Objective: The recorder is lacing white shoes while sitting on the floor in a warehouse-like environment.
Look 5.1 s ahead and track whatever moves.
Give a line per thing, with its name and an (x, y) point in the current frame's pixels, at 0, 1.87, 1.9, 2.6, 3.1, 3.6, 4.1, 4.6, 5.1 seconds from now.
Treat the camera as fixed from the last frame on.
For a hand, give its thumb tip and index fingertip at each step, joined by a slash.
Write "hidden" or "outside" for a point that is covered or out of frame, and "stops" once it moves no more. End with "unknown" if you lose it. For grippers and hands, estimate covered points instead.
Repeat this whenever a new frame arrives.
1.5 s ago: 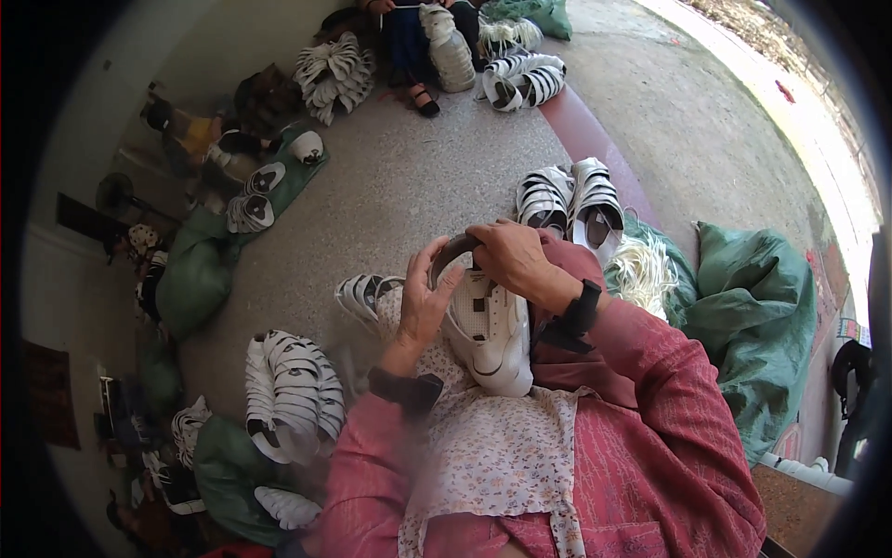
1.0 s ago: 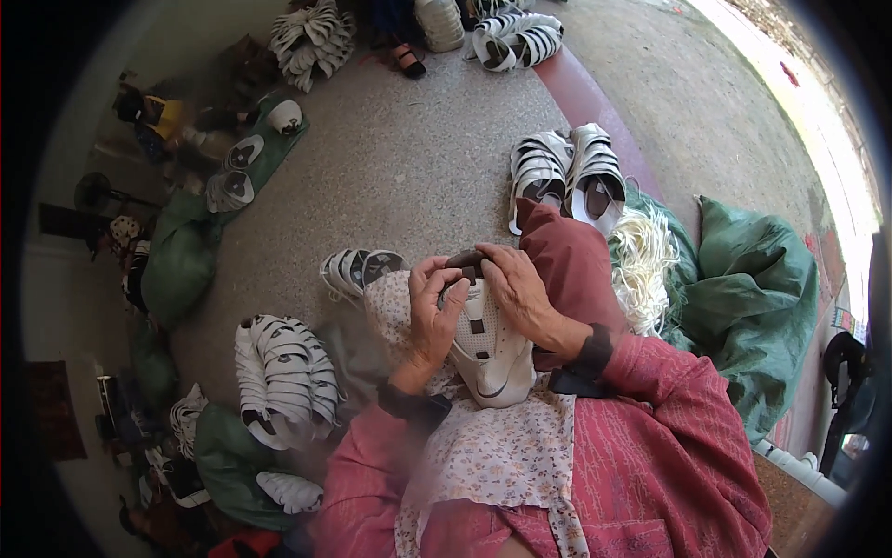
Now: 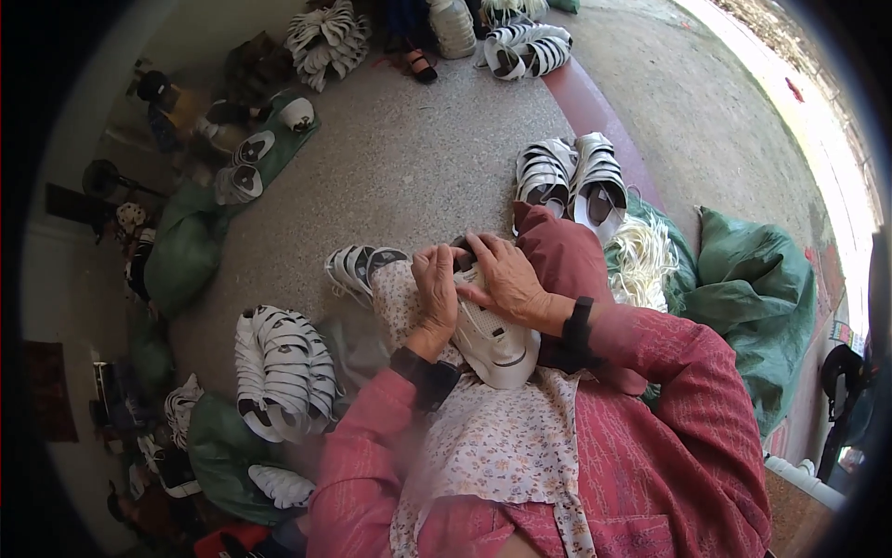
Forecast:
white sneaker upper: (492, 326) (493, 308) stops
flat white shoelace: hidden hidden hidden (683, 255) (624, 200) (425, 322) (448, 294) (496, 325) (490, 334)
left hand: (442, 248)/(454, 255) (505, 286)/(492, 251) (506, 286)/(493, 251) (497, 288)/(494, 251) (527, 297)/(518, 224) (274, 360)/(297, 386) (250, 386)/(253, 375) (261, 390)/(261, 379) (389, 285)/(393, 272)
right hand: (461, 284)/(470, 235) (670, 334)/(669, 336) (671, 328)/(669, 330) (722, 229)/(713, 226) (586, 238)/(582, 234) (555, 293)/(558, 287) (690, 188)/(693, 224) (758, 233)/(753, 228) (619, 192)/(608, 194)

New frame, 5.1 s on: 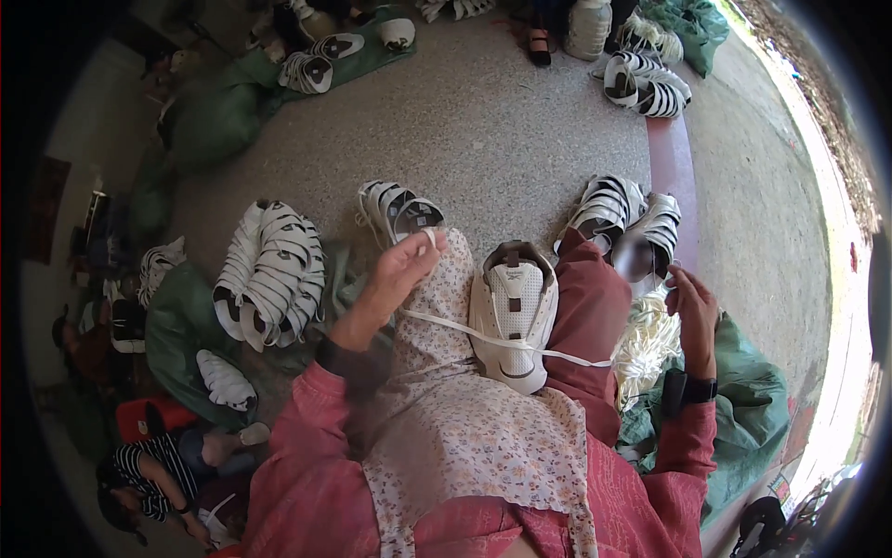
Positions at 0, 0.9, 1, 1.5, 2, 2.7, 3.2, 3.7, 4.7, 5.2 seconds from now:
flat white shoelace: (505, 343) (511, 330) (511, 327) (511, 336) (458, 343) (498, 387) (497, 386) (496, 386) (496, 386) (447, 372)
left hand: (433, 251)/(441, 237) (530, 260)/(521, 224) (527, 257)/(518, 225) (460, 230)/(490, 221) (293, 268)/(308, 253) (499, 330)/(504, 322) (507, 338)/(514, 329) (508, 340)/(513, 331) (502, 334)/(504, 323) (318, 262)/(316, 264)
right hand: (682, 275)/(671, 269) (540, 263)/(547, 271) (539, 259)/(546, 268) (558, 266)/(555, 255) (588, 372)/(586, 376) (567, 331)/(564, 316) (540, 346)/(539, 337) (534, 349)/(532, 340) (525, 339)/(525, 327) (531, 342)/(533, 322)

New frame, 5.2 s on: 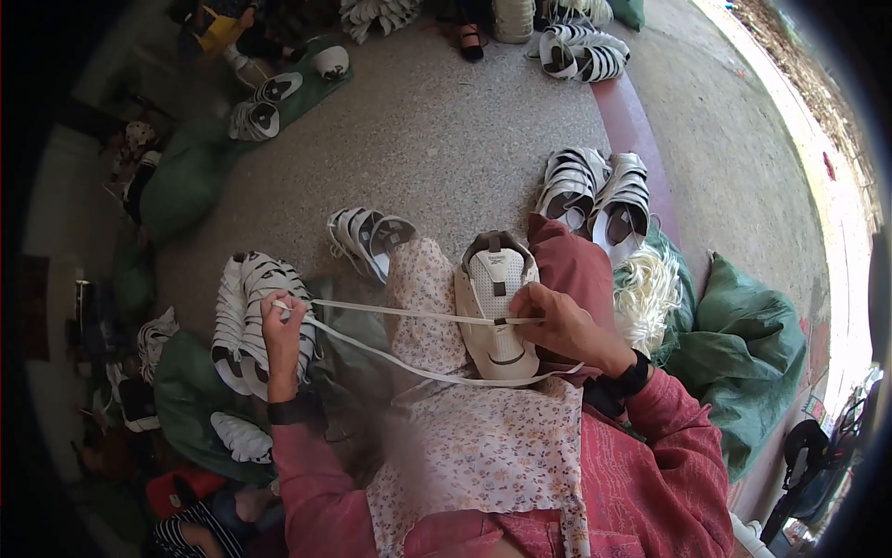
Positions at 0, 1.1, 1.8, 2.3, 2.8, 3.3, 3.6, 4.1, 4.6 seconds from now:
flat white shoelace: (446, 378) (499, 321) (512, 322) (507, 320) (519, 321) (516, 323) (500, 321) stops
left hand: (299, 303)/(297, 305) (252, 325)/(259, 325) (187, 416)/(191, 403) (352, 290)/(360, 281) (511, 325)/(517, 301) (504, 331)/(517, 317) (449, 290)/(463, 284) (455, 313)/(461, 301) (476, 321)/(475, 318)
right hand: (520, 329)/(518, 309) (781, 326)/(779, 313) (733, 332)/(730, 321) (660, 280)/(653, 279) (534, 327)/(536, 332) (524, 336)/(523, 331) (534, 329)/(529, 311) (532, 324)/(535, 317) (527, 312)/(537, 314)

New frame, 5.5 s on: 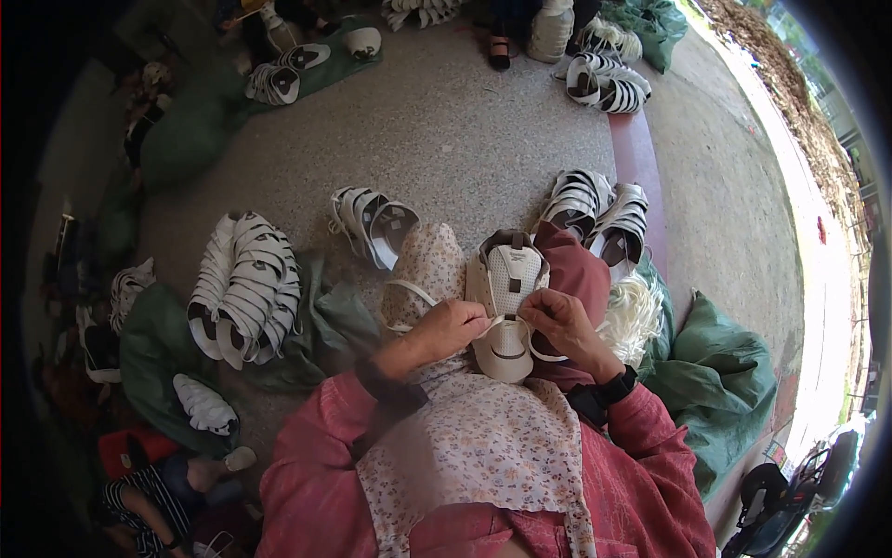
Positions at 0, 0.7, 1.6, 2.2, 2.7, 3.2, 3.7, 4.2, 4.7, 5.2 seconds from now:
white sneaker upper: (507, 304) (502, 302) (489, 287) (482, 284) (481, 286) (489, 287) (488, 300) stops
flat white shoelace: (505, 318) (506, 316) (528, 341) (587, 324) (590, 327) (585, 325) (537, 340) (542, 345) stops
left hand: (489, 322)/(480, 331) (493, 310)/(492, 296) (480, 312)/(475, 308) (479, 302)/(473, 294) (477, 242)/(476, 248) (509, 346)/(507, 340) (489, 259)/(490, 260) (507, 254)/(510, 251) (512, 261)/(513, 254) (509, 263)/(510, 261)
right hand: (524, 313)/(524, 312) (522, 315)/(525, 310) (510, 302)/(514, 299) (507, 300)/(510, 299) (504, 305)/(507, 299) (507, 310)/(508, 305) (514, 273)/(512, 259) (523, 267)/(512, 267) (518, 275)/(506, 279) (516, 280)/(503, 280)

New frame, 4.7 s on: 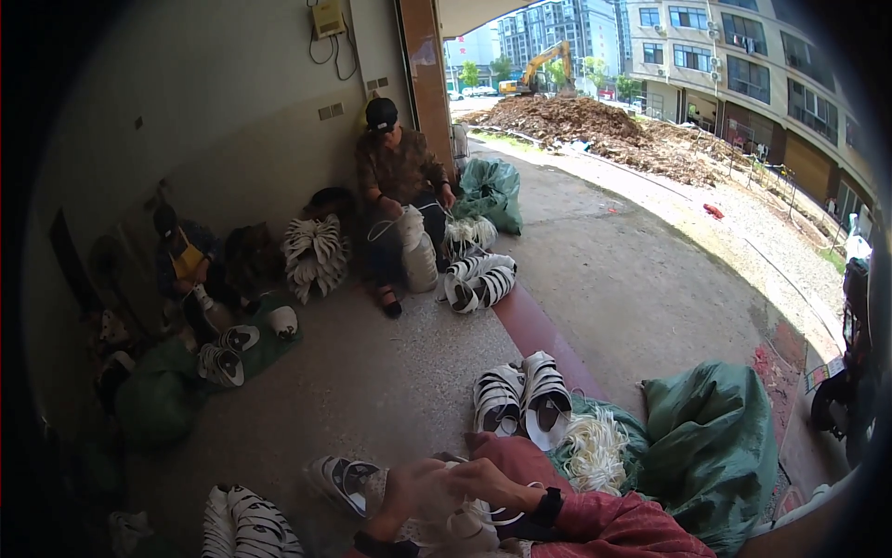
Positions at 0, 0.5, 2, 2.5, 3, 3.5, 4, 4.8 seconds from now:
flat white shoelace: (499, 516) (499, 517) hidden (494, 409) (464, 442) (467, 501) (457, 499) (458, 502)
left hand: (442, 473)/(442, 469) (439, 476)/(441, 474) (497, 553)/(505, 542) (494, 544)/(501, 538) (438, 499)/(437, 470) (451, 517)/(447, 511) stops

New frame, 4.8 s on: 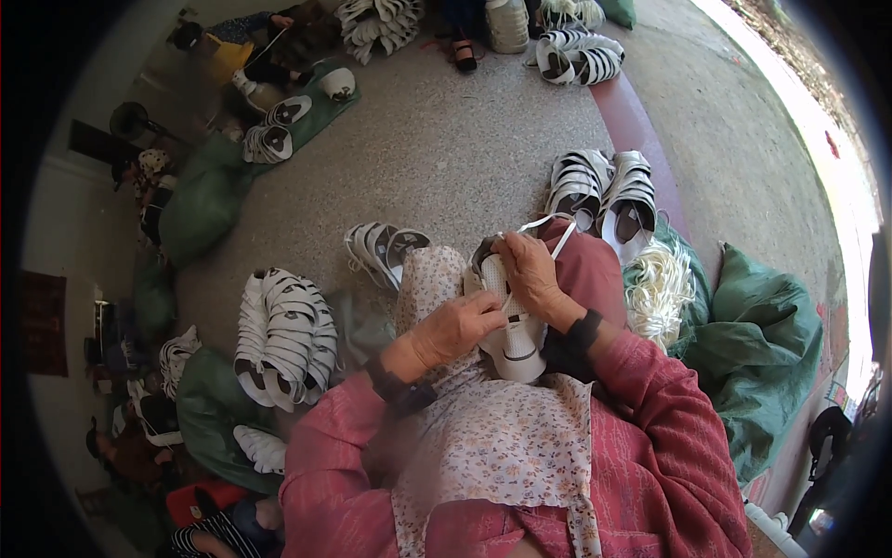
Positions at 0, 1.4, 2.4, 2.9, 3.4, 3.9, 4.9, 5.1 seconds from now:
white sneaker upper: (509, 312) (518, 305) (535, 296) (526, 303) (513, 310) (508, 307) (515, 308) (515, 307)
flat white shoelace: (510, 307) (525, 260) (466, 167) (615, 182) (635, 288) (508, 310) (528, 312) (528, 311)
left hand: (497, 326)/(500, 321) (497, 347)/(483, 314) (533, 338)/(486, 255) (507, 316)/(502, 263) (502, 262)/(508, 260) (336, 328)/(351, 338) (524, 306)/(526, 298) (526, 306)/(526, 301)
right hand: (499, 247)/(501, 250) (514, 305)/(517, 290) unknown

